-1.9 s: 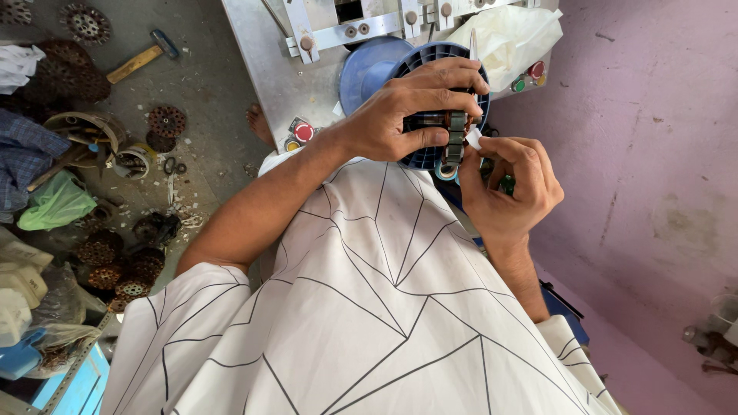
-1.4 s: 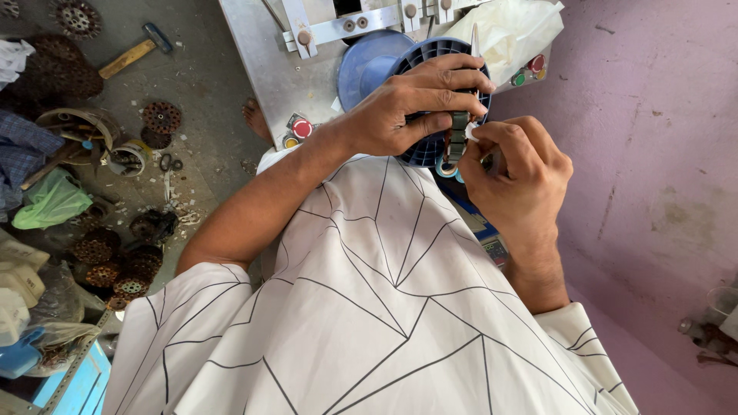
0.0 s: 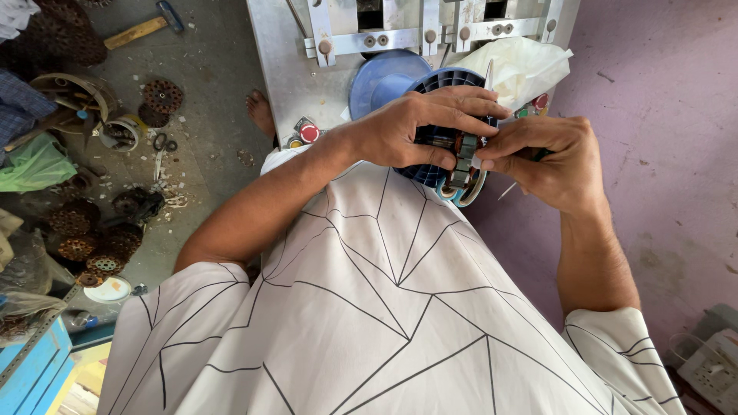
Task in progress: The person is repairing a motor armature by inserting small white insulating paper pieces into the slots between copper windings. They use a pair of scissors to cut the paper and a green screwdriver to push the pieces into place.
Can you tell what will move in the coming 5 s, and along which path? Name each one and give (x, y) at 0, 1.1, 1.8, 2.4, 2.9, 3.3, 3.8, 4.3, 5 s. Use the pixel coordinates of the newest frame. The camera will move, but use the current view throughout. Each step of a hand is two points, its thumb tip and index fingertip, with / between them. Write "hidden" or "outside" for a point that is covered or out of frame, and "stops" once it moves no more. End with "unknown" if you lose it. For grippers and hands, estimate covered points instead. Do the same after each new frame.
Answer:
green-handled screwdriver: (530, 159) (525, 166) (504, 170) (526, 168) (525, 153) (512, 167) (525, 168) (530, 144) (526, 138)
left hand: (451, 174)/(494, 134) (452, 169)/(492, 132) (452, 170)/(493, 128) (451, 170)/(488, 125) (449, 173)/(487, 129) (445, 173)/(486, 130) (450, 171)/(485, 126) stops

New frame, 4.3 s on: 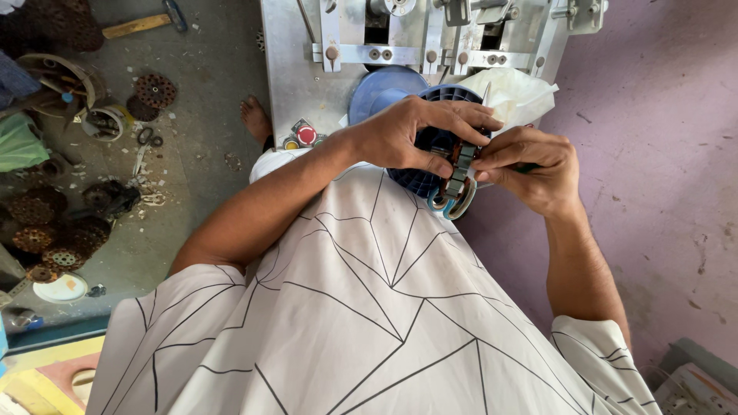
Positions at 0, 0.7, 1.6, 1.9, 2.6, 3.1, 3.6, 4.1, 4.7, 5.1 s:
green-handled screwdriver: (522, 168) (519, 162) (521, 175) (517, 166) (517, 166) (502, 193) (514, 187) (484, 198) (483, 200) (544, 169)
left hand: (447, 185)/(485, 146) (443, 181)/(483, 144) (444, 183)/(482, 146) (442, 183)/(482, 145) (443, 181)/(481, 143) (445, 187)/(481, 148) (448, 187)/(485, 144) (445, 187)/(484, 145) (445, 185)/(481, 142) (459, 203)/(482, 167)
right hand: (477, 171)/(481, 159) (476, 165)/(481, 161) (477, 175)/(479, 167) (473, 171)/(476, 167) (475, 162)/(478, 163) (481, 177)/(483, 167) (478, 176)/(486, 165) (479, 176)/(486, 166) (476, 176)/(487, 158) (592, 166)/(595, 153)

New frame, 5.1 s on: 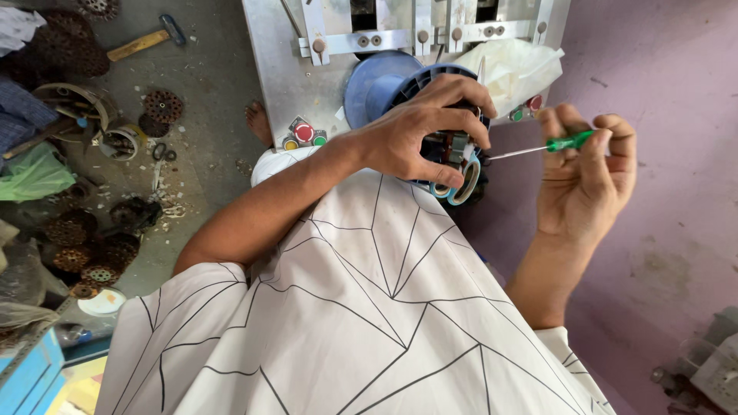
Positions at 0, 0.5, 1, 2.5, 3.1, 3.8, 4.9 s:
copper-wound motor armature: (458, 143) (468, 151) (470, 147) (468, 147) (470, 151) (471, 153) (461, 150)
green-handled screwdriver: (551, 145) (551, 177) (544, 170) (535, 182) (537, 195) (571, 192) (508, 150)
left hand: (462, 189)/(481, 150) (464, 196)/(475, 156) (476, 180)/(476, 148) (477, 182)/(474, 153) (479, 179)/(475, 157) (469, 196)/(492, 150) (443, 193)/(495, 129)
right hand: (603, 137)/(606, 123) (542, 156)/(611, 164) (530, 167)/(611, 181) (508, 164)/(583, 185) (506, 170)/(581, 200) (533, 164)/(579, 171) (466, 164)/(477, 155)

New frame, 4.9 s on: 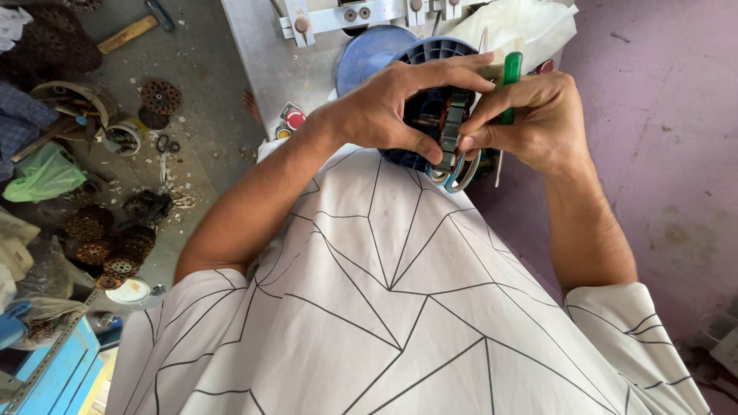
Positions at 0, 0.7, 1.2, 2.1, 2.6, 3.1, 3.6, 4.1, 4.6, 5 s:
copper-wound motor armature: (453, 119) (453, 121) (456, 113) (463, 122) (465, 125) (471, 119) stops
green-handled screwdriver: (507, 113) (506, 113) (534, 172) (545, 161) (559, 113) (558, 146) (543, 89) (538, 100) (584, 89) (569, 228)
left hand: (438, 168)/(488, 91) (440, 190)/(494, 85) (463, 169)/(485, 100) (449, 130)/(476, 110) (459, 135)/(477, 114) (464, 127)/(485, 105) (486, 80)/(513, 43) (488, 70)/(493, 47) (503, 101)/(507, 64) (518, 203)/(537, 189)
right hand: (462, 133)/(473, 122) (475, 121)/(489, 111) (512, 163)/(592, 179) (530, 141)/(591, 171) (530, 106)/(618, 83) (535, 133)/(608, 146) (537, 72)/(535, 62) (510, 59)/(511, 53) (559, 66)/(567, 60) (532, 197)/(541, 186)

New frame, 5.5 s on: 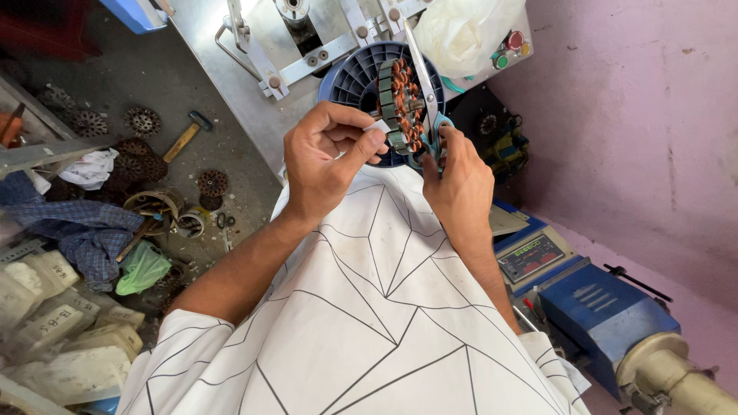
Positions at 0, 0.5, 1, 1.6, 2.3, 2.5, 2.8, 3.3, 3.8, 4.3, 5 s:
green-handled screwdriver: (486, 200) (468, 229) (457, 237) (456, 217) (454, 191) (453, 194) (451, 199) (448, 196) (454, 189) (454, 197) (448, 201)
blue-handled scissors: (430, 101) (441, 180) (422, 187) (446, 123) (419, 97) stops
small white insulating paper piece: (378, 129) (381, 114) (381, 113) (383, 126) (407, 172) (402, 169) (405, 169) (404, 173) (410, 171) (413, 176) (404, 170)
left hand: (378, 132)/(368, 124) (376, 116)/(375, 101) (377, 117)/(377, 106) (381, 131)/(378, 115) (396, 172)/(400, 169) (396, 170)/(400, 165) (394, 171)/(398, 163) (395, 171)/(398, 165) (400, 174)/(405, 167) (405, 180)/(407, 173) (395, 170)/(398, 164)
right hand: (423, 158)/(441, 133) (429, 235)/(432, 209) (416, 239)/(421, 219) (436, 170)/(465, 157) (414, 170)/(415, 166) (410, 168)/(406, 168) (411, 173)/(411, 166) (414, 173)/(416, 167) (414, 170)/(423, 165) (416, 175)/(423, 170) (411, 173)/(413, 166)

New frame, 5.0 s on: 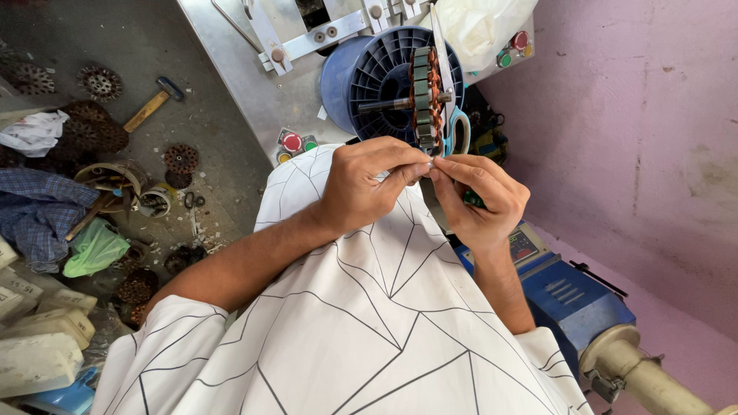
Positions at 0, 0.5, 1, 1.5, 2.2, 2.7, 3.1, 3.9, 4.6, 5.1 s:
copper-wound motor armature: (426, 99) (426, 99) (426, 99) (426, 99) (409, 111) (404, 113) (399, 116) (400, 117) (389, 114) (374, 113)
green-handled screwdriver: (473, 198) (475, 195) (481, 189) (476, 187) (477, 173) hidden hidden hidden (484, 109) (478, 102)
small white insulating paper piece: (430, 164) (432, 162) (435, 166) (429, 164) (443, 127) (435, 122) stops
left hand: (423, 163)/(427, 157) (425, 164)/(425, 154) (431, 179)/(431, 155) (428, 171)/(425, 159) (422, 139)/(440, 102) (423, 125)/(443, 97) (422, 127)/(441, 103) (424, 127)/(443, 100) (413, 145)/(435, 91) (406, 150)/(423, 80)
right hand: (435, 166)/(440, 160) (435, 165)/(443, 158) (437, 175)/(447, 154) (429, 165)/(438, 154) (443, 134)/(450, 128) (441, 128)/(439, 121) (439, 130)/(439, 125) (438, 124)/(442, 119) (437, 124)/(441, 111) (432, 124)/(439, 108)

